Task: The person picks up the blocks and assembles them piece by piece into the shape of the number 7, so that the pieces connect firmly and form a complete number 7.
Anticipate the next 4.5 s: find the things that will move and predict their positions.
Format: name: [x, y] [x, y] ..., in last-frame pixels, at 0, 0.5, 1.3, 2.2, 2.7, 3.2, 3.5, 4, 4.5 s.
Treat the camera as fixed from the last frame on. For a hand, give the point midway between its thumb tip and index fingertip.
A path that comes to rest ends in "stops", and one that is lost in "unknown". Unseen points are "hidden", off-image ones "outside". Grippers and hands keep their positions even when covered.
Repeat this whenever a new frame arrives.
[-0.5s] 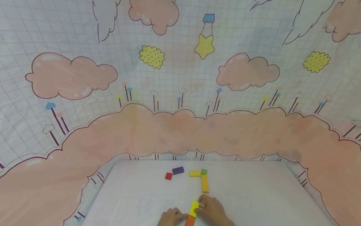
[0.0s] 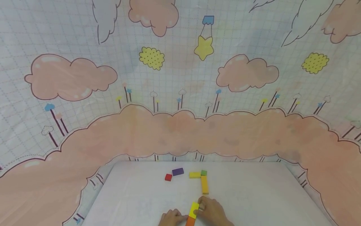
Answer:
right hand: [192, 209] [192, 208] [201, 202] stops

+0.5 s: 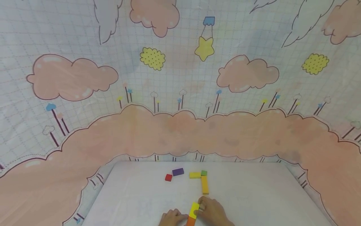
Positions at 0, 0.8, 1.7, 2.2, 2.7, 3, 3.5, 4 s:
right hand: [193, 208] [201, 202] stops

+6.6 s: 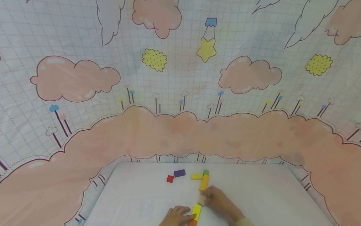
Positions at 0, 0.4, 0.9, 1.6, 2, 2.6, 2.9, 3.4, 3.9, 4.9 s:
left hand: [193, 224] [194, 224] [193, 224] [193, 223] [194, 223] [193, 221] [193, 221] [193, 218] stops

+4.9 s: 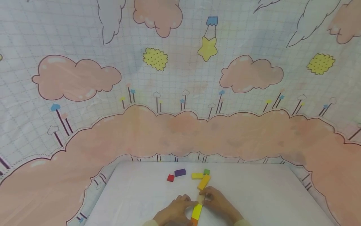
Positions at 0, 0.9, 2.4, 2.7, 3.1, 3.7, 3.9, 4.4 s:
left hand: [192, 215] [194, 207] stops
right hand: [197, 198] [197, 198] [207, 181] [207, 180] [204, 179] stops

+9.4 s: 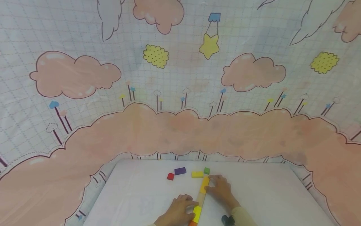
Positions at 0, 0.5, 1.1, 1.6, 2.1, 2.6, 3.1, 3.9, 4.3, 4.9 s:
left hand: [195, 210] [195, 202] [198, 195] stops
right hand: [203, 182] [203, 182] [202, 182] [202, 182] [206, 174] stops

